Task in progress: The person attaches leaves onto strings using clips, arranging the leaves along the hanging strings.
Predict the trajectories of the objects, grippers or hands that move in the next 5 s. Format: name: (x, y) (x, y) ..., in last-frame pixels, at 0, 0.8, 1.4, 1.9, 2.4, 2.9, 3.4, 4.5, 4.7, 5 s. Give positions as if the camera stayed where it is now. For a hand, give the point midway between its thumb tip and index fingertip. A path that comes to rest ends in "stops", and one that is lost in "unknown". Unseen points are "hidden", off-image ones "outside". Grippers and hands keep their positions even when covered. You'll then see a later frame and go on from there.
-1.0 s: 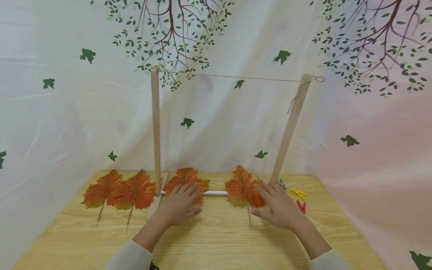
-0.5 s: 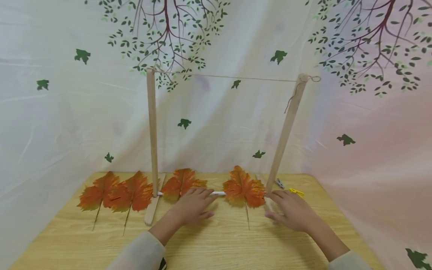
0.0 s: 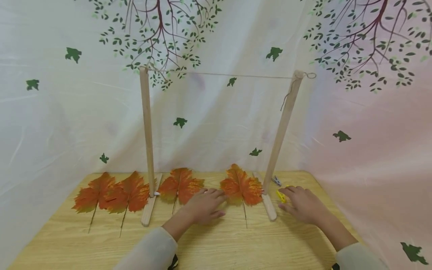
orange maple leaf: (240, 186) (240, 186) (240, 186) (241, 184) (241, 185) (238, 184) (239, 184) (256, 180) (258, 176) (255, 170)
red clothespin: (296, 205) (296, 205) (296, 202) (295, 199) (294, 197) (294, 190) (298, 180) (318, 126) (323, 111) (327, 89)
left hand: (228, 204) (246, 206) (249, 212) (247, 213) (248, 210) (249, 205) (253, 198) (264, 171) (267, 162) (269, 150)
right hand: (279, 198) (293, 194) (293, 199) (291, 200) (292, 198) (292, 190) (296, 175) (319, 120) (324, 105) (328, 81)

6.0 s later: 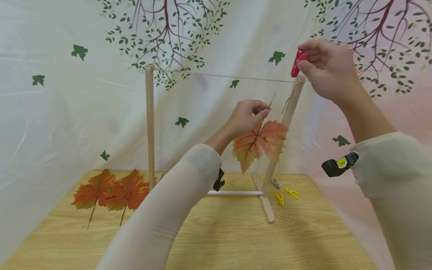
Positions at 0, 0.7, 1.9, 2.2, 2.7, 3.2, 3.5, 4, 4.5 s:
orange maple leaf: (260, 143) (267, 137) (274, 132) stops
red clothespin: (298, 64) (288, 72) (285, 76) stops
left hand: (270, 112) (277, 105) (281, 97) (280, 97) (280, 96) (277, 101) (270, 105) (248, 125) (223, 149)
right hand: (298, 57) (287, 63) (284, 68) (285, 68) (286, 66) (285, 68) (290, 69) (319, 68) (330, 95)

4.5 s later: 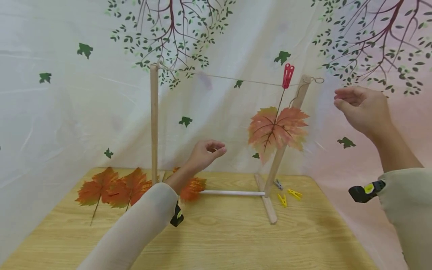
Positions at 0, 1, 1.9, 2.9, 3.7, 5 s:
orange maple leaf: (189, 186) (189, 186) (189, 186) (186, 181) (194, 180) (201, 179)
left hand: (227, 148) (193, 190) (176, 199) (187, 204) (195, 200) (203, 180)
right hand: (336, 96) (306, 165) (285, 192) (279, 195) (276, 196) (285, 191)

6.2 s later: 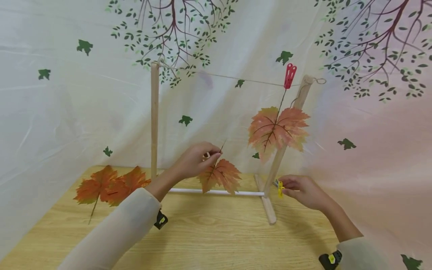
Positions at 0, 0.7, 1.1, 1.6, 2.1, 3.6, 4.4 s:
orange maple leaf: (220, 175) (236, 164) (242, 155) (243, 147) (246, 142) (252, 139) (255, 137)
yellow clothespin: (280, 188) (278, 184) (277, 180) (282, 161) (285, 131) (275, 68) (271, 71)
left hand: (221, 156) (240, 142) (248, 132) (251, 119) (255, 113) (261, 109) (263, 109)
right hand: (281, 186) (278, 181) (277, 178) (282, 159) (285, 128) (277, 60) (273, 63)

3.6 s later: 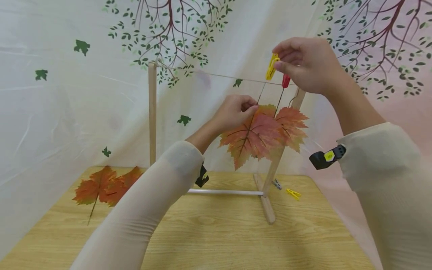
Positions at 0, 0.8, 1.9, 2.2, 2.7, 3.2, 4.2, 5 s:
orange maple leaf: (250, 138) (253, 136) (257, 131) stops
yellow clothespin: (272, 67) (269, 71) (269, 74) (269, 74) (270, 75) (271, 74) (271, 76) (271, 78)
left hand: (259, 109) (261, 108) (264, 103) (264, 102) stops
right hand: (275, 59) (271, 62) (271, 64) (272, 64) (273, 65) (274, 65) (271, 66) (272, 68)

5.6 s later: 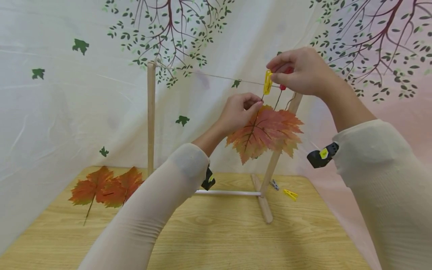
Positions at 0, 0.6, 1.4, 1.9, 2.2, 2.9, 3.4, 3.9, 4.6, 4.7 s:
yellow clothespin: (268, 83) (269, 77) (270, 73) (268, 74) (267, 75) (266, 79) stops
left hand: (263, 104) (263, 103) (259, 106) (256, 108) (255, 109) (259, 106) stops
right hand: (270, 72) (272, 68) (274, 64) (272, 65) (270, 66) (269, 69) stops

